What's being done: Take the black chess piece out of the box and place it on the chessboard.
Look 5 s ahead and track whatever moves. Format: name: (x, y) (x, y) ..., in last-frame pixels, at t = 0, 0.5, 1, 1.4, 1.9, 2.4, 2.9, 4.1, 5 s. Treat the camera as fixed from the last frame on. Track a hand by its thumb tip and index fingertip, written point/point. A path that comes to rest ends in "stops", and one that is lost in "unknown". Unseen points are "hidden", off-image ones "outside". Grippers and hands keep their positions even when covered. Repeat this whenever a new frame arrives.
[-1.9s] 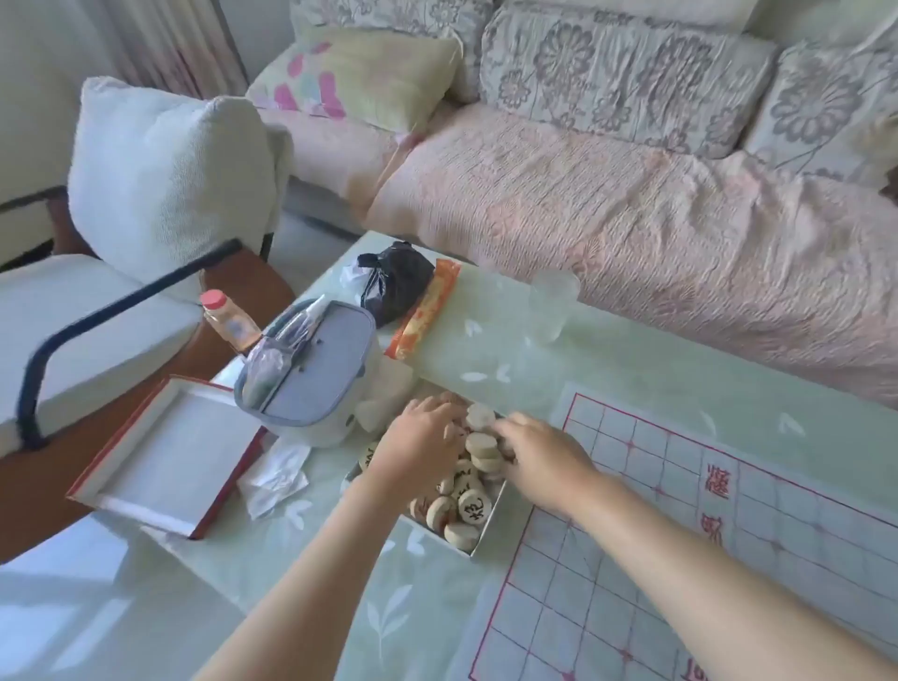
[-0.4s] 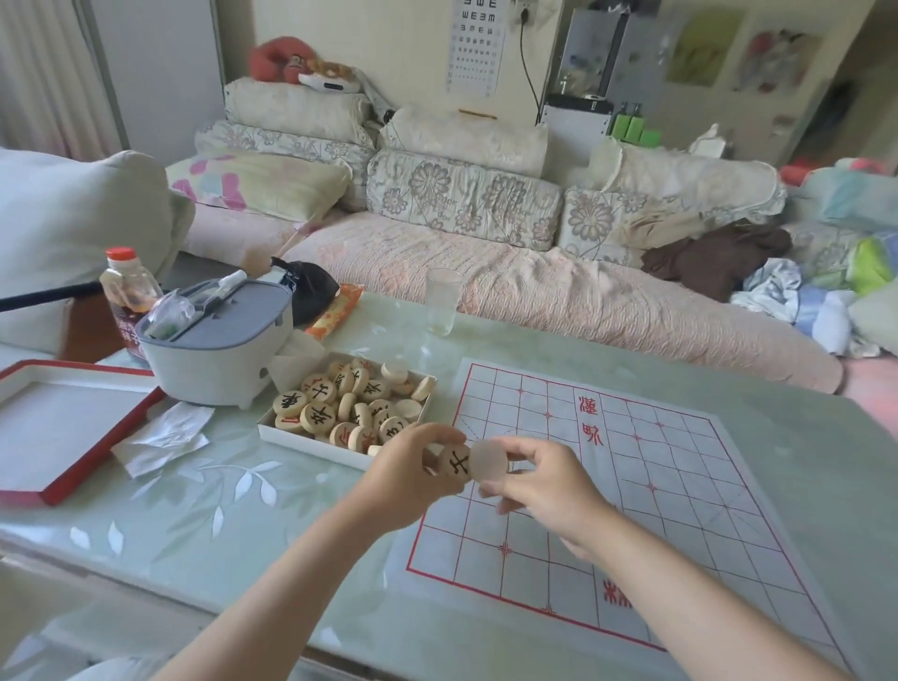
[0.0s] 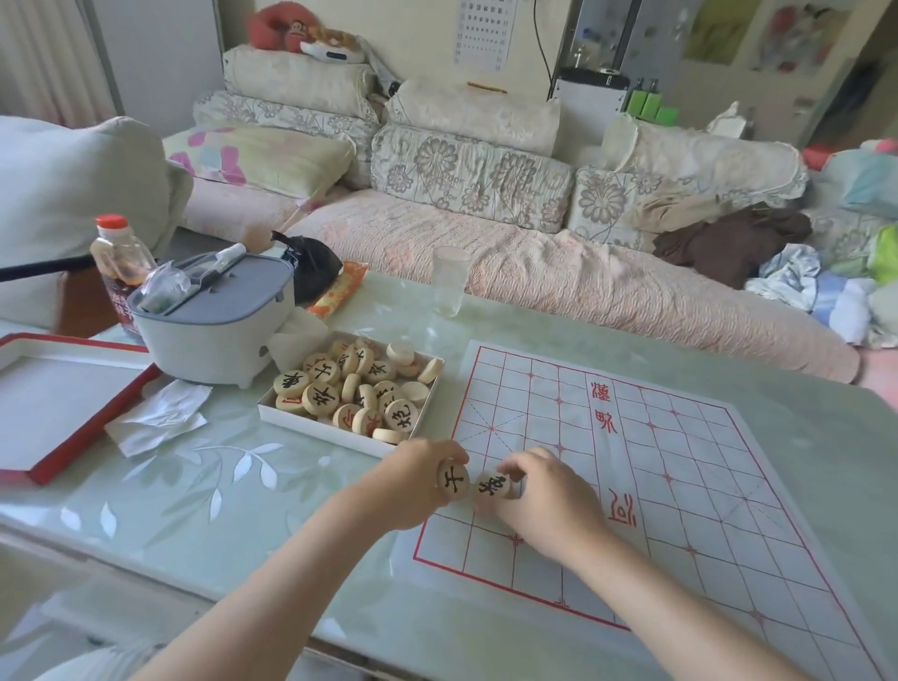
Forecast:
round wooden chess piece with black 象 (elephant): (492, 486) (484, 488) (442, 474) stops
round wooden chess piece with black 士 (advisor): (452, 479) (439, 479) (408, 444) (452, 412) (448, 444) stops
round wooden chess piece with black 炮 (cannon): (400, 414) (400, 414) (400, 414) (400, 414) (400, 414) (387, 394) (373, 374) (494, 405) (521, 390)
round wooden chess piece with black 卒 (soldier): hidden hidden hidden hidden hidden (384, 409) (384, 409) (569, 405) (559, 399)
left hand: (445, 491)/(465, 456) (440, 498)/(453, 454) (414, 470)/(424, 423) (443, 441)/(445, 383) (401, 413)/(403, 389) (370, 397)/(371, 389) (375, 375)/(387, 347) (491, 407)/(497, 383) (530, 390)/(522, 396)
right hand: (474, 494)/(494, 467) (474, 493)/(476, 474) (426, 477)/(438, 437) (456, 421)/(452, 406) (448, 439)/(451, 431) (404, 407)/(398, 384) (382, 374)/(383, 361) (556, 400)/(570, 390) (507, 414)/(517, 390)

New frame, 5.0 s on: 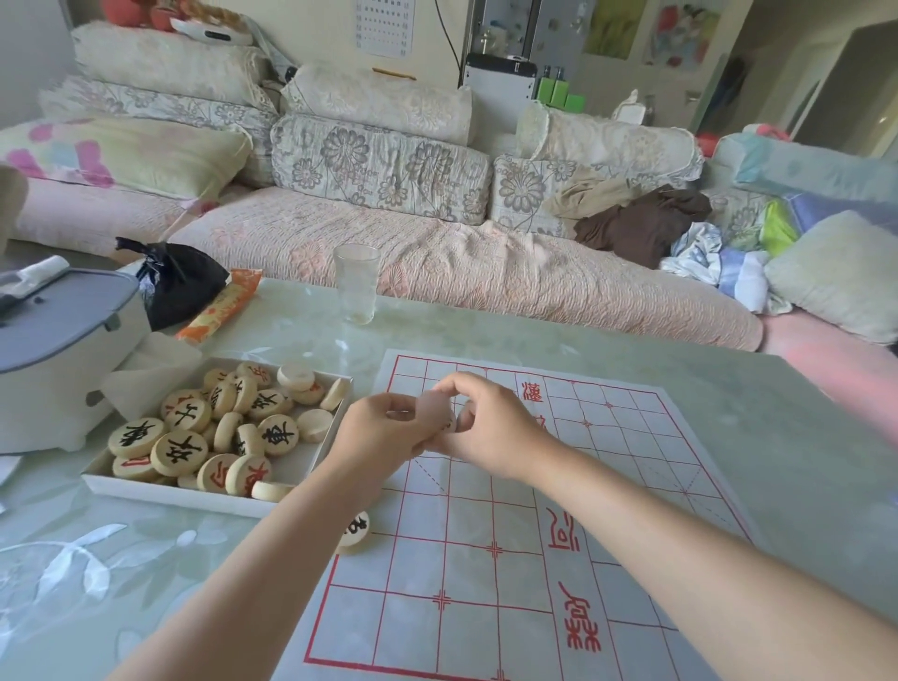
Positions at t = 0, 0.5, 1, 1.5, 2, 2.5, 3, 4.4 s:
round wooden chess piece with black 炮 (cannon): (434, 413) (471, 379) (457, 368) (459, 380) stops
round wooden chess piece with black 車 (chariot): (276, 434) (276, 434) (276, 434) (276, 434) (264, 404) (194, 395) (235, 399) (463, 496)
round wooden chess piece with black 卒 (soldier): hidden hidden hidden hidden hidden hidden (287, 408) (502, 547)
left hand: (445, 410)/(438, 418) (381, 461)/(393, 447) (377, 456)/(392, 455) (246, 414)/(265, 384) (224, 404)/(238, 371) (169, 402)/(198, 361) (210, 400)/(243, 365) (455, 492)/(464, 469)
right hand: (422, 442)/(432, 410) (453, 385)/(468, 375) (444, 370)/(444, 374) (288, 429)/(278, 404) (259, 426)/(252, 381) (239, 425)/(249, 412) (297, 397)/(279, 388) (493, 559)/(492, 513)

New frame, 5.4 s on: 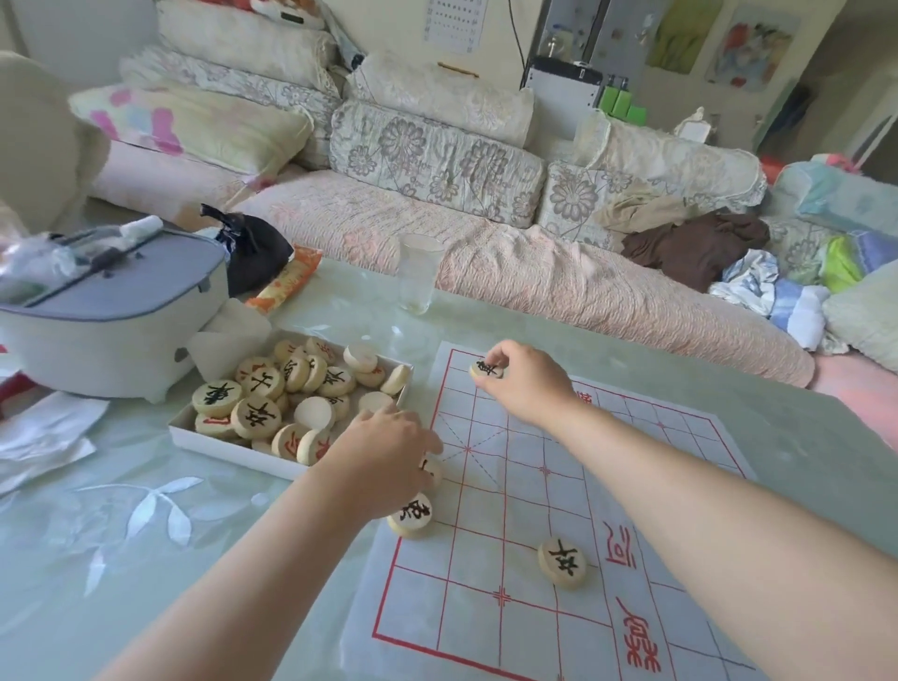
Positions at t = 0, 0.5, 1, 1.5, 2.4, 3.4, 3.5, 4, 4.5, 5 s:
round wooden chess piece with black 車 (chariot): (487, 371) (449, 346) stops
round wooden chess piece with black 卒 (soldier): hidden hidden hidden hidden (385, 397) (550, 365) (543, 362) (541, 366) stops
round wooden chess piece with black 卒 (soldier): (255, 417) (255, 417) (255, 417) (255, 417) hidden (472, 403) (473, 401) (494, 410) (566, 453) (569, 473)
left hand: (437, 459)/(452, 434) (427, 453)/(444, 432) (415, 432)/(428, 418) (214, 395)/(265, 368) (259, 393)/(272, 383) (462, 393)/(468, 386) (462, 390)/(469, 383) (483, 397)/(478, 391) (528, 450)/(526, 434) (525, 514)/(527, 479)
right hand: (473, 371)/(486, 366) (440, 343)/(450, 343) (416, 341)/(408, 341) (343, 381)/(326, 337) (361, 410)/(370, 381) (547, 365)/(555, 359) (540, 362)/(547, 360) (518, 377)/(506, 372) (543, 454)/(554, 435) (547, 467)/(555, 462)

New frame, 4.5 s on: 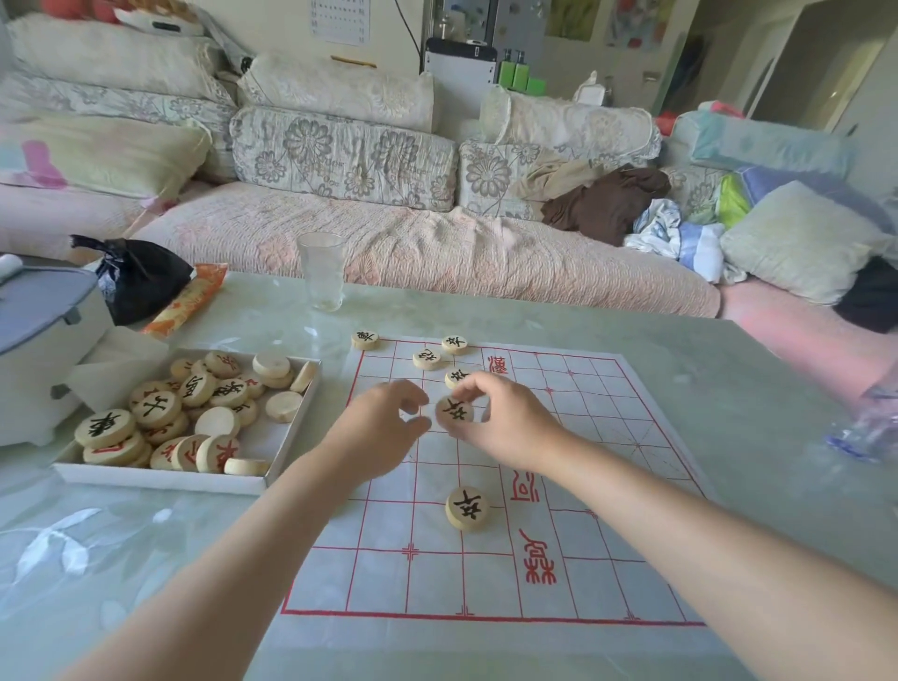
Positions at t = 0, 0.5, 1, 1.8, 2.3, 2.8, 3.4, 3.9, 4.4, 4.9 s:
round wooden chess piece with black 卒 (soldier): (455, 411) (465, 430) hidden hidden hidden hidden (458, 434) stops
round wooden chess piece with black 象 (elephant): (230, 390) (230, 390) (230, 390) (230, 390) (231, 373) (190, 392) (332, 463) (370, 384) (356, 373) (354, 374)
round wooden chess piece with black 車 (chariot): (104, 427) (104, 427) (104, 427) hidden hidden (134, 416) (253, 443) (266, 432) (267, 411) (301, 411)
left hand: (427, 416)/(426, 402) (433, 476)/(437, 444) (309, 406)/(329, 399) (142, 416)/(144, 379) (108, 432)/(102, 397) (139, 423)/(129, 383) (263, 447)/(260, 418) (271, 439)/(274, 393) (273, 422)/(270, 378) (299, 413)/(293, 392)
right hand: (439, 418)/(451, 398) (451, 429)/(461, 424) (361, 416)/(350, 403) (208, 399)/(218, 353) (215, 379)/(234, 355) (168, 406)/(182, 371) (316, 490)/(322, 448) (355, 390)/(369, 367) (341, 374)/(345, 362) (313, 403)/(306, 403)

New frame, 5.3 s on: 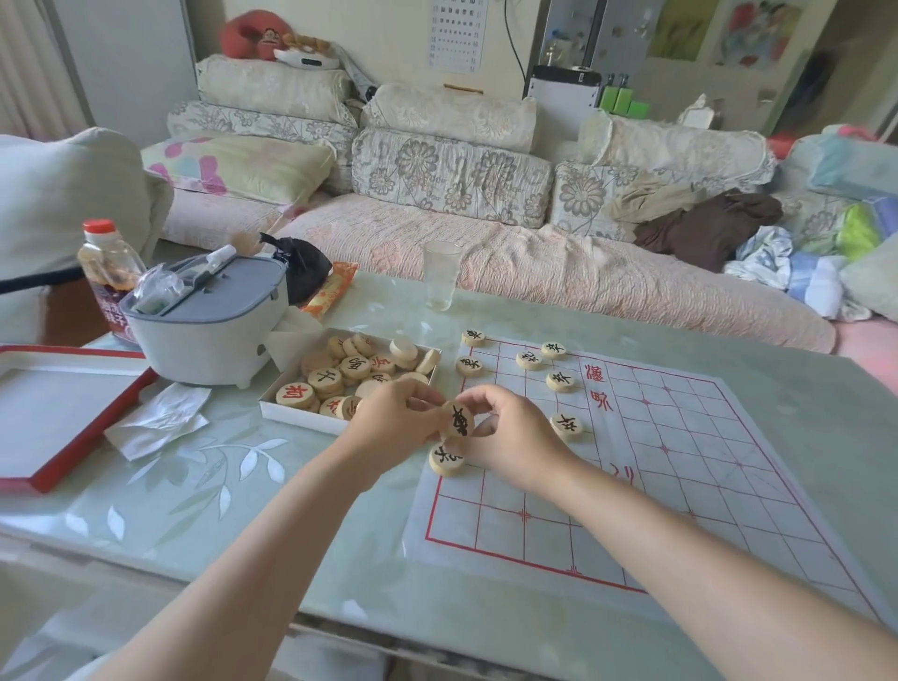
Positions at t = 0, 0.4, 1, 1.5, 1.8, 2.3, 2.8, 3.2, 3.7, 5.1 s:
round wooden chess piece with black 車 (chariot): (457, 420) (433, 523) (431, 531) stops
round wooden chess piece with black 馬 (horse): (355, 366) (355, 366) (355, 366) (355, 366) (349, 354) (289, 364) (304, 366) (384, 364) (434, 365) (473, 346)
round wooden chess piece with black 士 (advisor): (324, 379) (324, 379) (324, 379) (324, 379) (324, 379) (324, 379) (336, 365) (456, 358) (471, 380) (464, 385)
left hand: (452, 410)/(447, 407) (387, 438)/(386, 411) (334, 393)/(336, 379) (301, 393)/(302, 381) (303, 384)/(304, 339) (284, 362)/(283, 338) (308, 371)/(304, 343) (391, 373)/(391, 343) (443, 378)/(441, 346) (411, 384)/(416, 362)
right hand: (442, 443)/(454, 408) (436, 552)/(422, 497) (363, 402)/(355, 396) (342, 377)/(341, 347) (333, 370)/(334, 339) (309, 384)/(314, 345) (321, 370)/(333, 352) (450, 368)/(458, 353) (468, 385)/(474, 377) (465, 347)/(470, 348)

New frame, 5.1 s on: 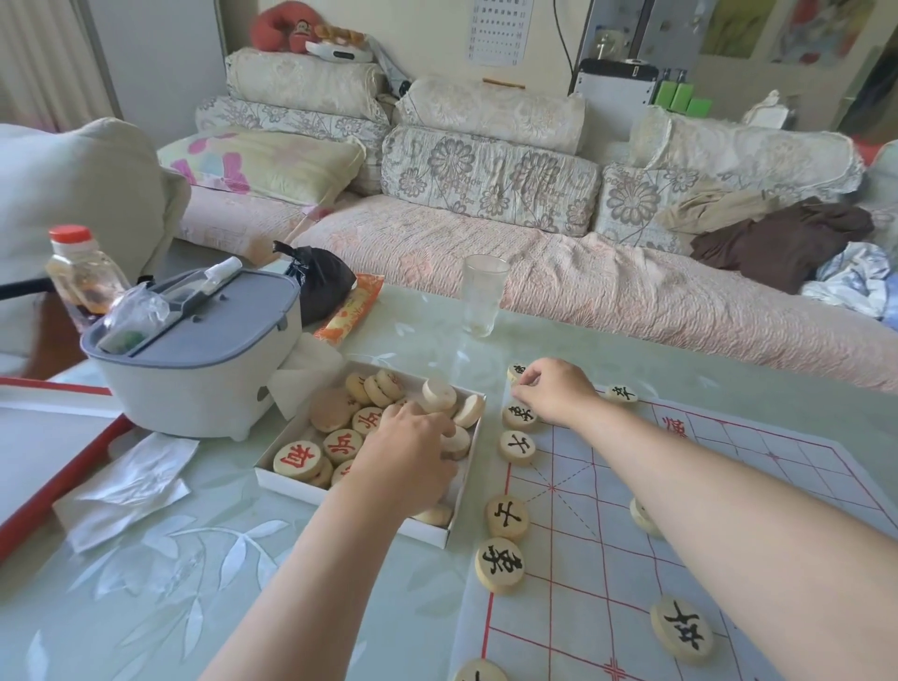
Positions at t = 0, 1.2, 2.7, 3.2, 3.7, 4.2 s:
round wooden chess piece with black 馬 (horse): hidden hidden (475, 517) (490, 622) stops
round wooden chess piece with black 将 (general): hidden (389, 399) (391, 443) (437, 476) (503, 479) (519, 455)
left hand: (452, 450)/(457, 417) (392, 422)/(385, 357) (397, 460)/(390, 415) (451, 501)/(441, 434) (542, 525)/(524, 455) (439, 487)/(439, 475)
right hand: (515, 391)/(521, 393) (394, 384)/(388, 390) (462, 553)/(461, 514) (505, 658)/(466, 614) (490, 495)/(503, 475) (504, 465)/(532, 450)

